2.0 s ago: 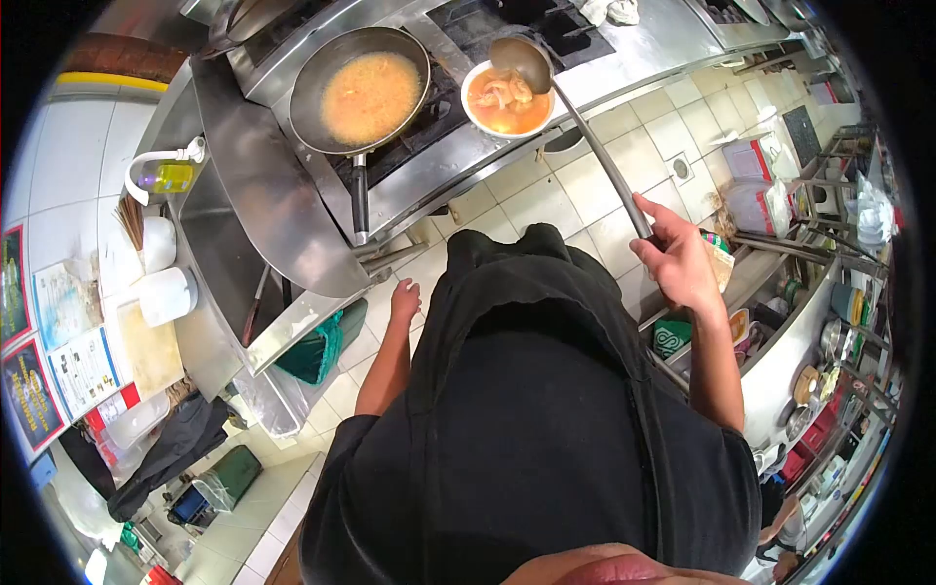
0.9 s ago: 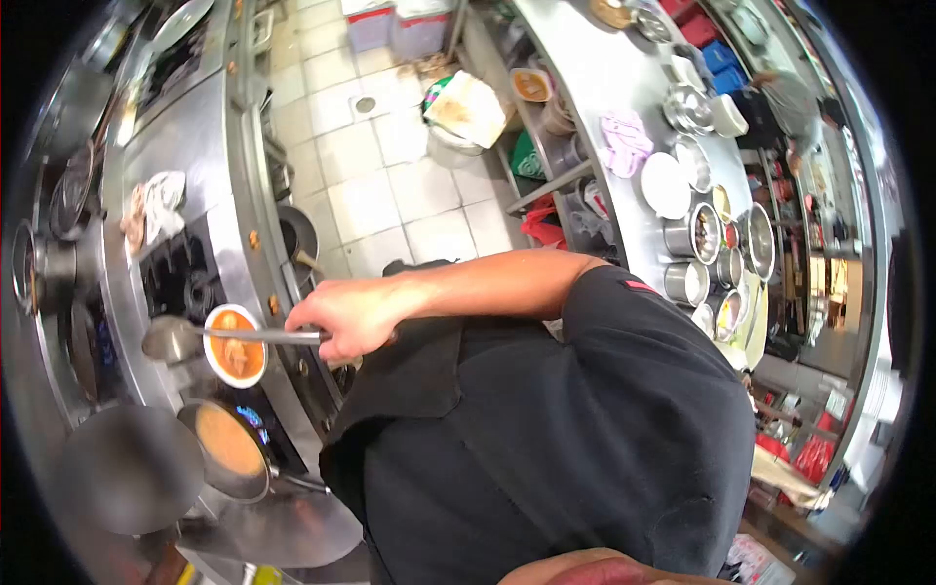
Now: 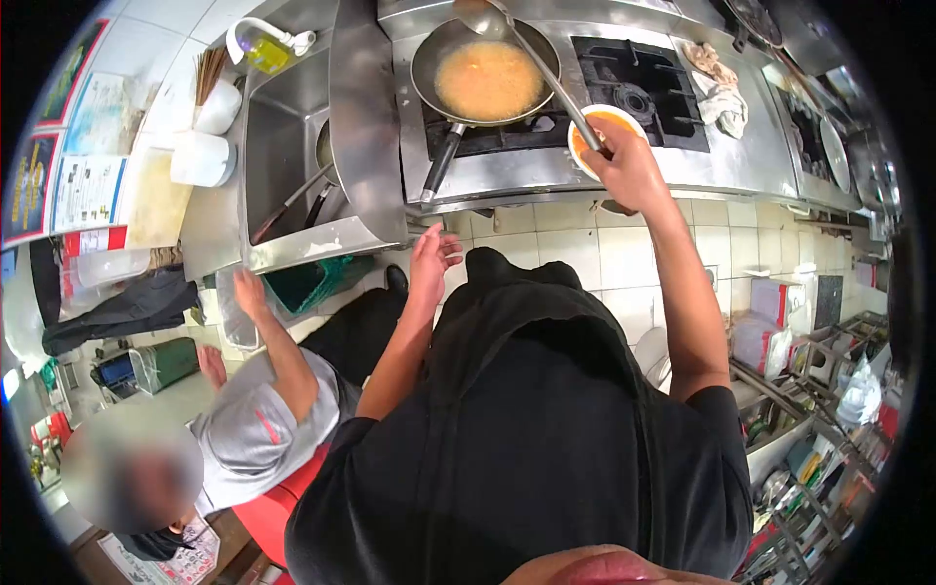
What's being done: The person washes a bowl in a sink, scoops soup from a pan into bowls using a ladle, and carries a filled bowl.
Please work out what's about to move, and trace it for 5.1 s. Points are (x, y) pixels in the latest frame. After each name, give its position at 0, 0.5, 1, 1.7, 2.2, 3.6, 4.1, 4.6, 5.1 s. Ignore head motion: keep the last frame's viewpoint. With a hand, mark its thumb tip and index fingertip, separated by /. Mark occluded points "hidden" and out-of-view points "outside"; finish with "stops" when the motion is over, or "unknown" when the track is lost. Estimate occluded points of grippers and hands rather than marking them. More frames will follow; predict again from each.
long steel ladle with wooden handle: (541, 69) (522, 118) (504, 126) (719, 226) (738, 363) hidden (710, 431) (751, 270) (563, 82)
left hand: (433, 233)/(440, 225) (423, 232)/(432, 224) (427, 255)/(431, 252) (430, 264)/(432, 261) (429, 246)/(431, 243) (499, 247)/(498, 241) (503, 250)/(508, 241) (482, 266)/(480, 257) (427, 225)/(430, 211)
right hand: (592, 155)/(592, 126) (556, 171)/(555, 156) (567, 172)/(556, 166) (733, 324)/(725, 295) (717, 402)/(711, 401) (688, 444)/(686, 445) (694, 431)/(693, 428) (710, 356)/(720, 337) (619, 173)/(617, 137)

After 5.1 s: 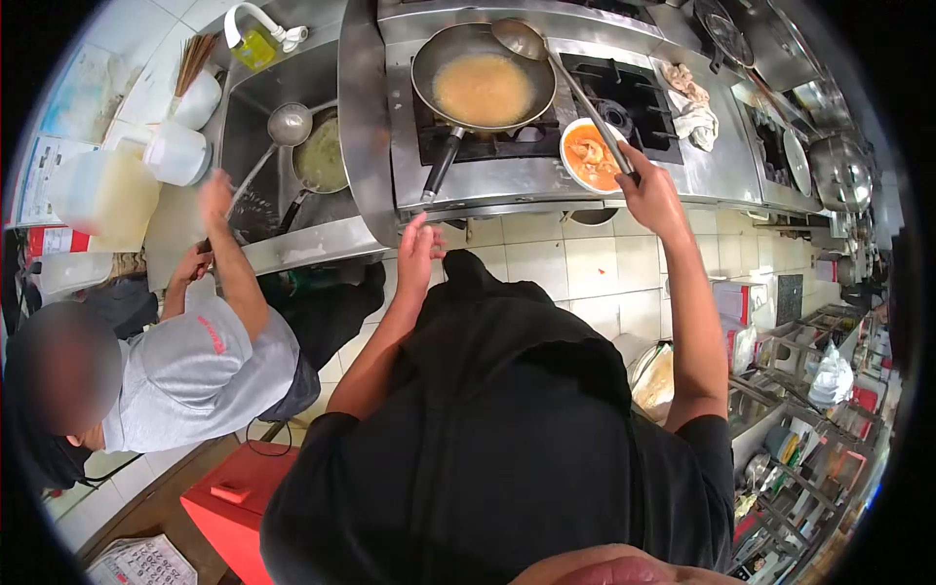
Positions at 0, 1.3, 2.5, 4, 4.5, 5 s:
long steel ladle with wooden handle: (578, 94) (596, 134) (668, 181) (561, 160) (664, 153) (688, 221)
black frying pan: (483, 78) (483, 78) (482, 79) (444, 69) (451, 68) (469, 74)
left hand: (427, 229)/(427, 216) (438, 174)/(439, 171) (480, 174)/(470, 176) (451, 185)/(437, 192) (454, 185)/(437, 192) (466, 187)/(450, 193)
right hand: (626, 179)/(623, 147) (664, 199)/(643, 184) (672, 298)/(685, 264) (622, 201)/(606, 196) (724, 237)/(704, 216) (707, 290)/(700, 274)

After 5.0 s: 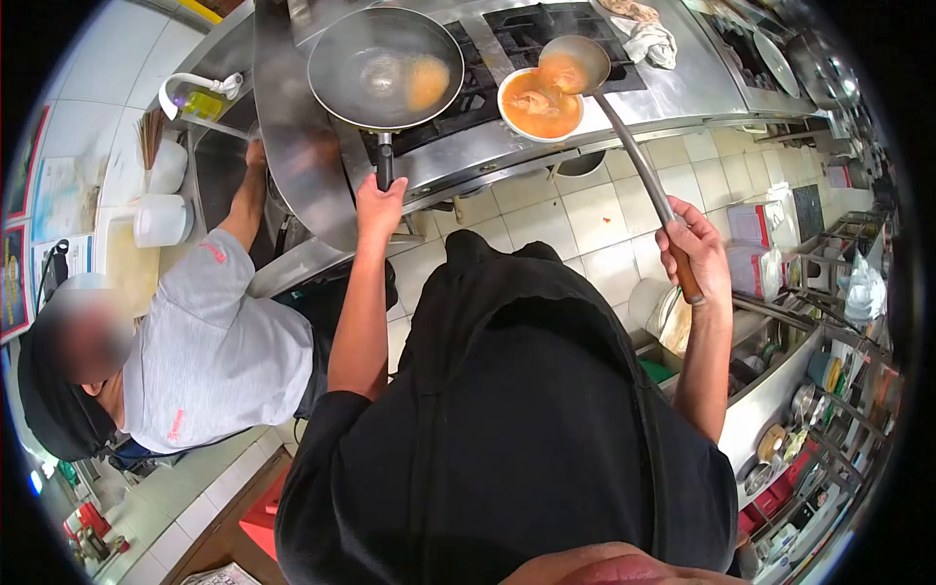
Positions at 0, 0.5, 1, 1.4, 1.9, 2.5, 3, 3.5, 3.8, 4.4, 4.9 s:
long steel ladle with wooden handle: (630, 146) (629, 152) (598, 110) (502, 89) (488, 143) (609, 127) (616, 153) (498, 117) (437, 113) stops
black frying pan: (386, 69) (392, 69) (390, 65) (392, 62) (390, 68) (400, 72) stops
left hand: (403, 178)/(391, 188) (407, 179)/(394, 189) (404, 177)/(391, 187) (403, 178)/(389, 185) (397, 185)/(382, 193) (403, 175)/(395, 179) (409, 167)/(402, 174) (407, 168)/(400, 177) (397, 164)/(395, 172) (394, 274)/(403, 273) (394, 312)/(400, 317)
right hand: (672, 219)/(664, 202) (656, 241)/(656, 216) (638, 233)/(642, 196) (559, 170)/(554, 135) (552, 183)/(538, 178) (665, 206)/(652, 188) (635, 250)/(640, 222) (530, 185)/(526, 164) (456, 151)/(448, 151) (408, 204)/(434, 186) (410, 194)/(413, 199)

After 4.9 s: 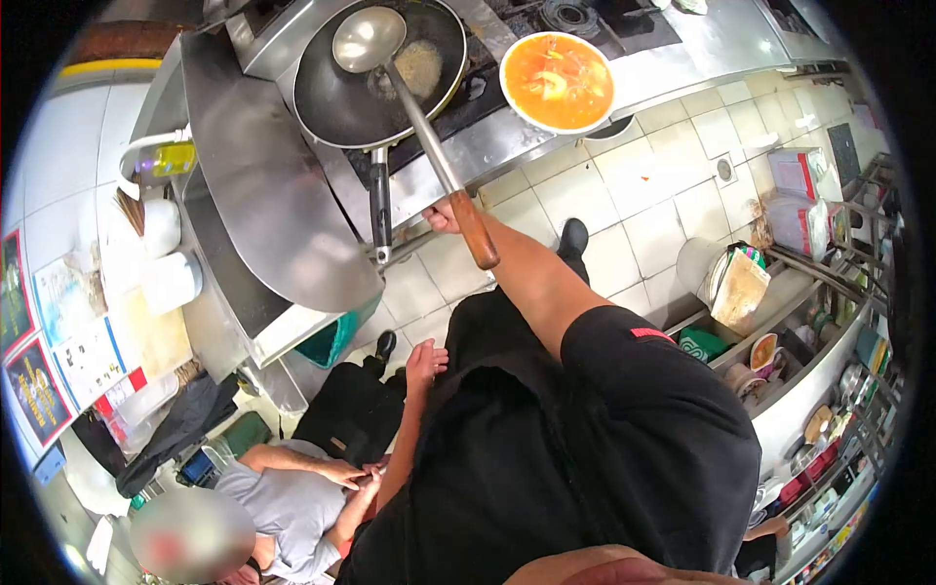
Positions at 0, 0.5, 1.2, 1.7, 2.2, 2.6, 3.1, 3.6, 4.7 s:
white bowl of orange soup: (557, 83) (557, 83) (557, 83) (557, 83) (557, 83) (558, 82) (576, 90) (644, 81) (790, 96)
left hand: (427, 341)/(434, 341) (434, 332)/(435, 329) (493, 297)/(488, 286) (532, 219)/(527, 205) (519, 134)/(513, 119) (503, 107)/(504, 97) (507, 104)/(522, 99) (577, 75)/(595, 81) (771, 48)/(772, 65)
right hand: (422, 201)/(426, 208) (416, 205)/(420, 215) (643, 294)/(643, 307) (705, 157)/(689, 152) (616, 66)/(600, 61) (612, 72)/(596, 66) (629, 77)/(613, 70) (702, 82)/(685, 72) (819, 123)/(812, 118)

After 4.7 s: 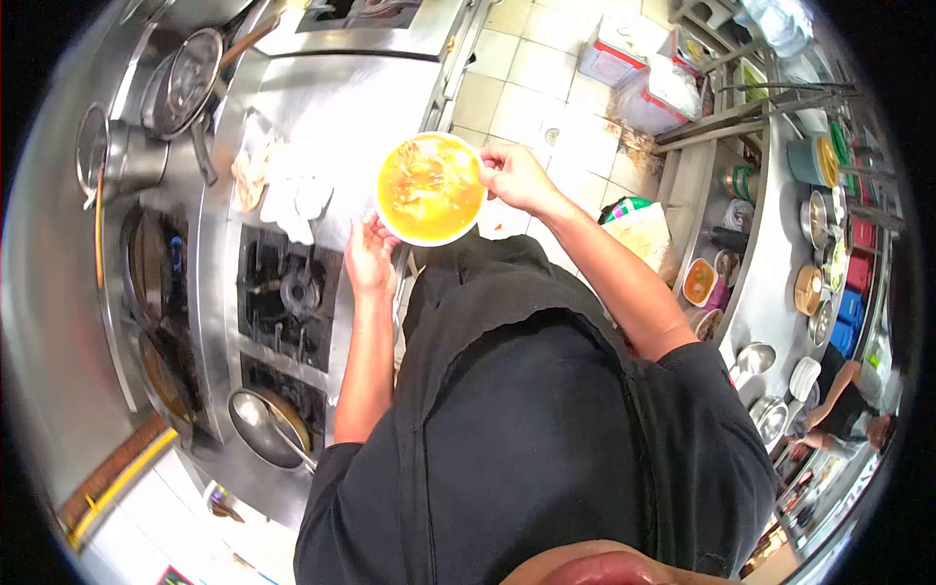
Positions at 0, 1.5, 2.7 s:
white bowl of orange soup: (431, 189) outside outside
left hand: (353, 219)/(380, 210) outside unknown
right hand: (477, 171)/(472, 168) outside outside

